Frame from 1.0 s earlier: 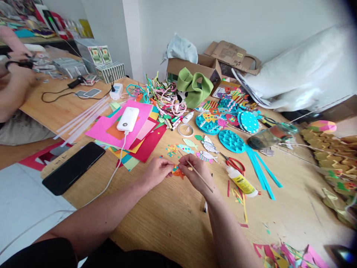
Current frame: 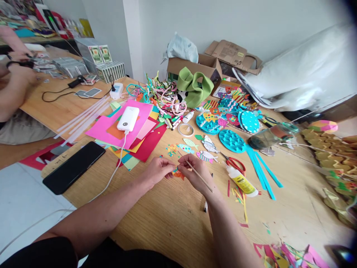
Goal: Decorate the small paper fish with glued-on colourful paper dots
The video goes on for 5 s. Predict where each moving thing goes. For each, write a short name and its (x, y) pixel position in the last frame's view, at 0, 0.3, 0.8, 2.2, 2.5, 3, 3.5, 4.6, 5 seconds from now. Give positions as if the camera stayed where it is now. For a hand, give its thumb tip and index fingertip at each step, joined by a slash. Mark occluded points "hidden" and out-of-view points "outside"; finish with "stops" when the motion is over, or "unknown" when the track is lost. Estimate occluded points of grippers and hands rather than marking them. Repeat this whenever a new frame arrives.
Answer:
thin wooden stick: (199, 175) (209, 171) (189, 174) (186, 169) stops
right hand: (179, 167)/(179, 164) (193, 152)/(186, 154) (182, 166)/(180, 168) (182, 169)/(181, 171) (181, 170)/(181, 171) (180, 170)/(180, 172) (180, 171)/(181, 172) (179, 169)/(181, 173) (180, 171)/(180, 175)

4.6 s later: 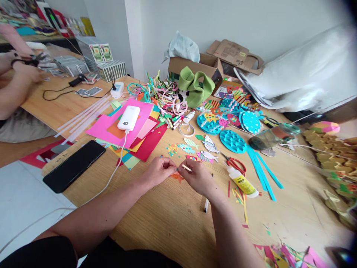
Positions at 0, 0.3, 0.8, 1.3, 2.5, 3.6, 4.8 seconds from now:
thin wooden stick: (187, 168) (187, 170) (184, 172) (224, 160) (208, 144) (227, 147) (226, 145)
right hand: (180, 169)/(181, 173) (181, 171)/(181, 175) (182, 173)/(182, 176) (213, 146)/(201, 150) (194, 143)/(188, 149) (210, 145)/(201, 149) (208, 143)/(199, 148)

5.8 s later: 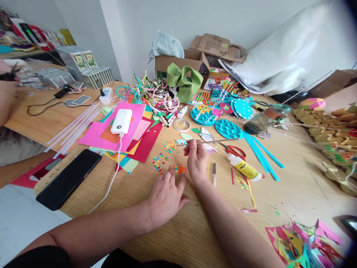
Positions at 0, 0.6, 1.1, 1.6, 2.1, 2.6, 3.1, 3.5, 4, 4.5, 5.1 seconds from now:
thin wooden stick: (202, 142) (211, 137) (196, 138) (190, 140) (193, 140) (194, 140) (191, 142) (191, 143) (205, 142) (207, 159) (207, 159)
right hand: (194, 139)/(187, 145) (196, 135)/(190, 141) (185, 139)/(182, 148) (178, 143)/(175, 149) (181, 141)/(177, 148) (182, 141)/(179, 148) (175, 142)/(172, 146) (175, 143)/(172, 148) (192, 142)/(185, 151) (196, 157)/(189, 164) (195, 158)/(189, 167)

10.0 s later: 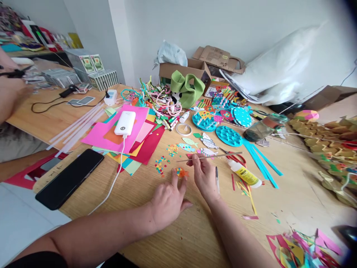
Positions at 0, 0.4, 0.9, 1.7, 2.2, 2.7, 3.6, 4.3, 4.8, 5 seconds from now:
thin wooden stick: (209, 157) (205, 140) (199, 143) (197, 140) (205, 141) (214, 167) (210, 165) stops
right hand: (195, 154)/(189, 160) (191, 140)/(187, 148) (184, 144)/(181, 149) (188, 140)/(185, 146) (194, 139)/(189, 144) (199, 166)/(193, 173) (196, 164)/(191, 171) stops

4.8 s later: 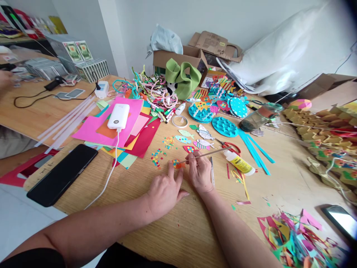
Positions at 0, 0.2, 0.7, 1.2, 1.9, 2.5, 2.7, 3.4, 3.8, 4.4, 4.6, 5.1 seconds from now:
thin wooden stick: (205, 155) (205, 155) (204, 155) (203, 156) (202, 156) (203, 157) (202, 156) (204, 149) (217, 150) (215, 152) (213, 151) (195, 129)
right hand: (190, 155)/(186, 162) (190, 155)/(186, 162) (191, 155)/(186, 162) (190, 155)/(186, 162) (188, 156)/(184, 163) (189, 156)/(185, 162) (188, 156)/(184, 163) (192, 150)/(188, 158) (202, 147)/(194, 155) (199, 148)/(192, 152) (197, 147)/(191, 151) (183, 126)/(180, 136)

